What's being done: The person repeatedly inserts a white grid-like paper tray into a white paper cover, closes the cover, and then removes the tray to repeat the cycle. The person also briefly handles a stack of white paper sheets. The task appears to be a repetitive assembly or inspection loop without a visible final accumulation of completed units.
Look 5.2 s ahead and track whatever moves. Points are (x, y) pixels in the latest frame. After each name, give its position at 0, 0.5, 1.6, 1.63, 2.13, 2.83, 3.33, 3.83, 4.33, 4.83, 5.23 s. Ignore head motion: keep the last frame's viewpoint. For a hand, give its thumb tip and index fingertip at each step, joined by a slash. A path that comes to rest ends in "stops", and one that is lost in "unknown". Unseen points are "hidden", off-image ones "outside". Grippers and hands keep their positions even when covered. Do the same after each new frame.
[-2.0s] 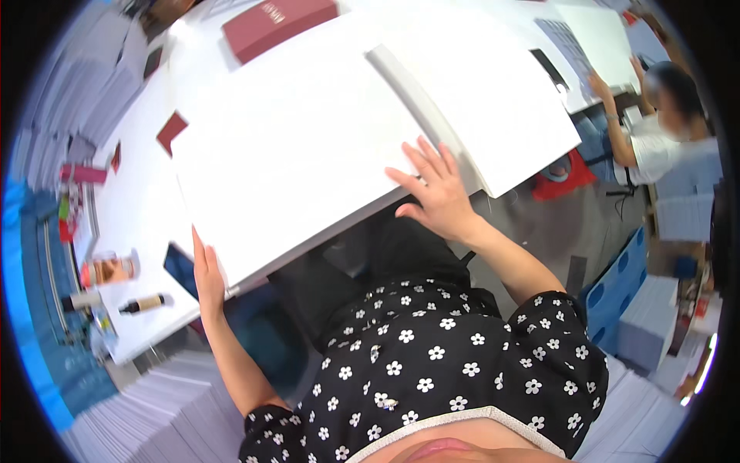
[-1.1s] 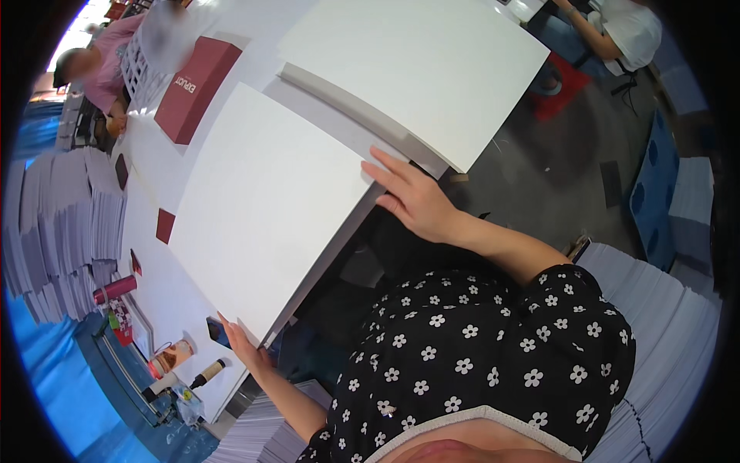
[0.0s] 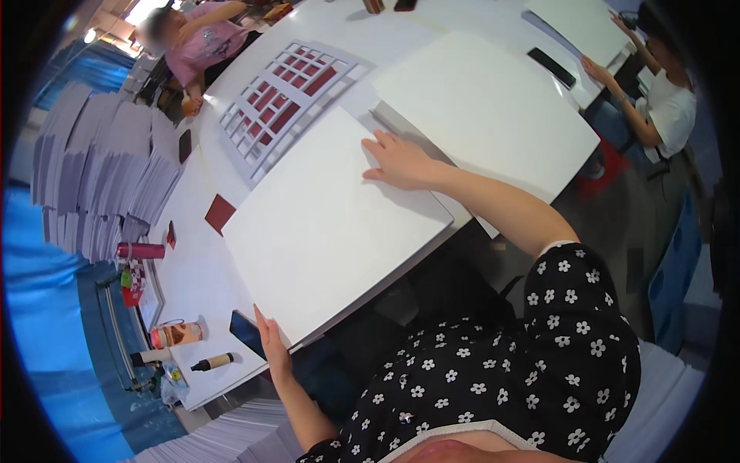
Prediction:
white grid paper tray: (283, 102) (283, 102) (283, 102) (283, 102) (283, 102) (283, 102) (283, 102) (283, 102) (279, 101) (258, 114) (303, 235)
left hand: (271, 321)/(258, 306) (279, 318)/(262, 302) (278, 316)/(276, 301) (275, 318)/(277, 302) (311, 357)/(282, 348) (299, 339)/(278, 331) (300, 341)/(278, 334) (265, 337)/(272, 320) (278, 326)/(283, 318) (278, 322)/(282, 313) (276, 315)/(278, 306)
right hand: (364, 174)/(368, 142) (343, 129)/(349, 104) (262, 269)/(242, 249) (271, 283)/(248, 263) (347, 329)/(306, 310) (449, 232)/(451, 190) (452, 226)/(447, 197) (412, 140)/(401, 103) (330, 108)/(292, 93) (312, 119)/(274, 102) (395, 261)/(340, 228)

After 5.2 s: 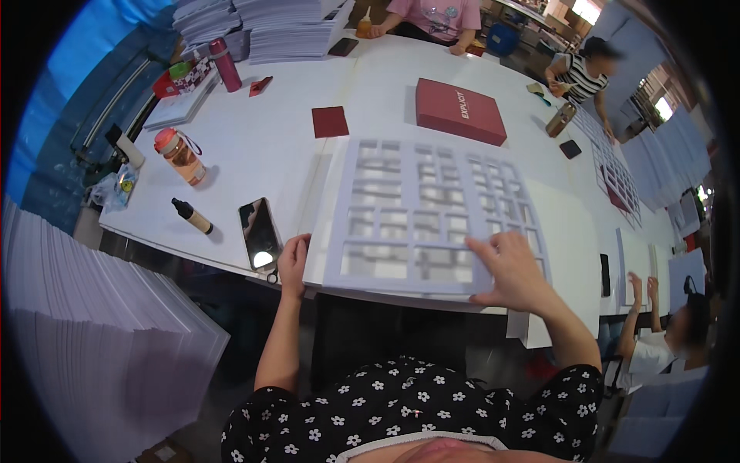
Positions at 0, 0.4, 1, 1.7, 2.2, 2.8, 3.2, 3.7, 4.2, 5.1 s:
white cover sheet: (572, 260) (572, 260) (572, 260) (572, 260) (564, 274) (570, 267) (563, 270) (574, 245) (501, 160) (440, 215)
left hand: (301, 240)/(307, 235) (286, 235)/(301, 230) (301, 277)/(289, 255) (278, 252)/(270, 231) (310, 251)/(311, 225) (322, 258)/(323, 231) (328, 257)/(331, 231) (330, 261)/(335, 242) (292, 213)/(329, 207) (315, 218)/(310, 192)
right hand: (478, 296)/(473, 243) (441, 302)/(442, 251) (496, 305)/(513, 288) (514, 316)/(532, 313) (523, 348)/(533, 327) (574, 341)/(574, 337) (575, 366)/(565, 359) (586, 313)/(585, 310) (556, 275)/(555, 260) (506, 283)/(509, 263)

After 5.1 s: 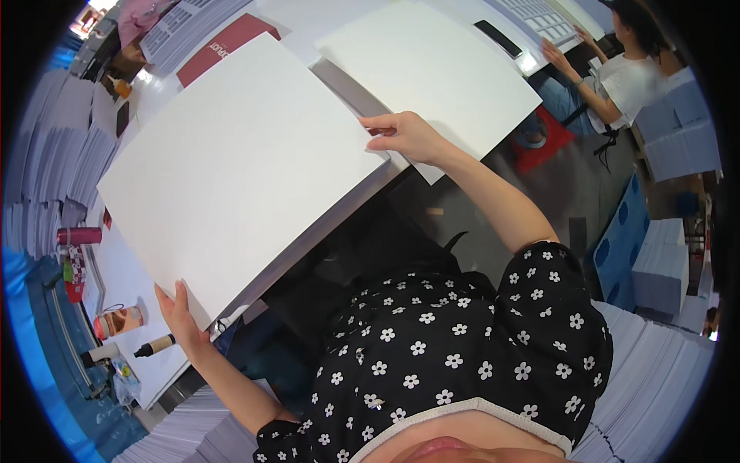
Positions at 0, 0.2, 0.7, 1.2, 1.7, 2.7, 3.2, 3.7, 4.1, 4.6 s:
white cover sheet: (237, 174) (240, 175) (247, 172) (236, 184) (245, 183) (256, 179) (255, 173) (257, 170) (256, 169) (264, 178)
left hand: (179, 280)/(166, 265) (180, 280)/(167, 264) (183, 276)/(168, 261) (188, 275)/(175, 260) (195, 273)/(177, 260) (199, 275)/(187, 259) (193, 278)/(182, 263) stops
right hand: (370, 146)/(360, 123) (370, 147)/(361, 124) (371, 147)/(363, 124) (357, 222)/(334, 184) (363, 224)/(327, 201) (365, 226)/(329, 201) (333, 177)/(333, 131) (352, 180)/(356, 140) (325, 146)/(332, 119) (269, 95)/(278, 68)

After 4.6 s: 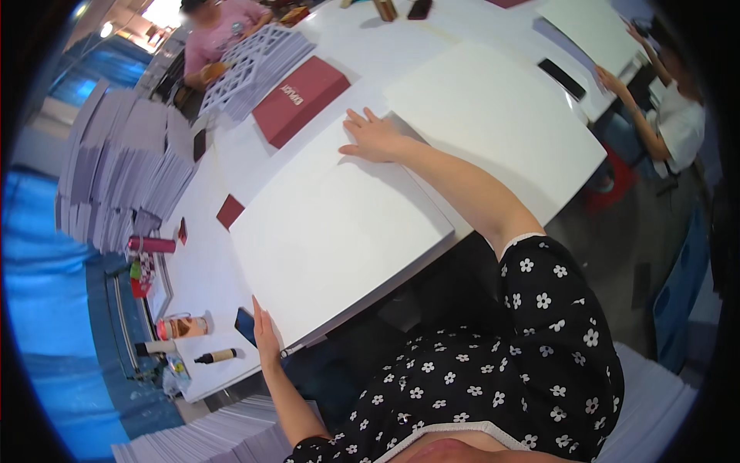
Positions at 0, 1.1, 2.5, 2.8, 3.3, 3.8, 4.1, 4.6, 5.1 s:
stack of assembled white boards: (335, 231) (335, 231) (335, 231) (335, 231) (335, 231) (326, 233) (332, 223) (348, 259) (354, 257)
right hand: (342, 151)/(349, 122) (251, 239)/(241, 222) (466, 235)/(464, 216) (454, 232)/(450, 224) (459, 234)/(451, 228) (468, 200)/(458, 183) (454, 155)/(436, 175) unknown

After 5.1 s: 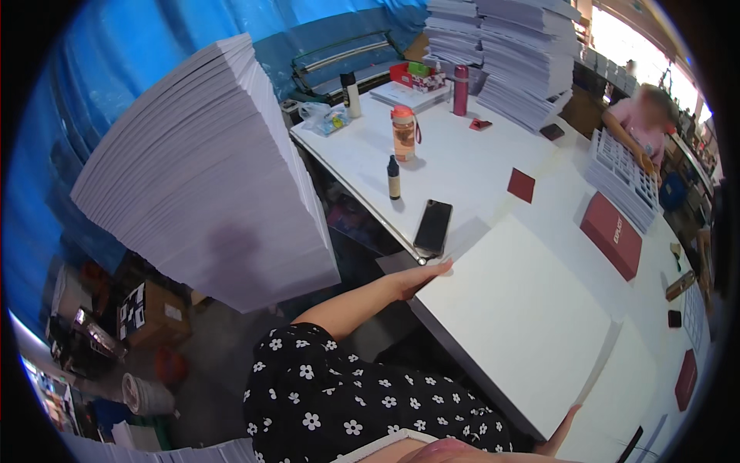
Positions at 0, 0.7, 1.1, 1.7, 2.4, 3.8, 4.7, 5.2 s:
stack of assembled white boards: (520, 318) (512, 239) outside (143, 55) (144, 70) hidden (172, 53) (172, 53)
black smartphone: (432, 227) (432, 227) (432, 227) (432, 227) (432, 227) (432, 227) (428, 225) (363, 181)
left hand: (451, 258)/(460, 275) (403, 159)/(428, 182) unknown
right hand: (578, 405)/(561, 392) (624, 347)/(604, 319) (619, 15)/outside outside outside/(225, 15) (546, 354)/(564, 352) unknown

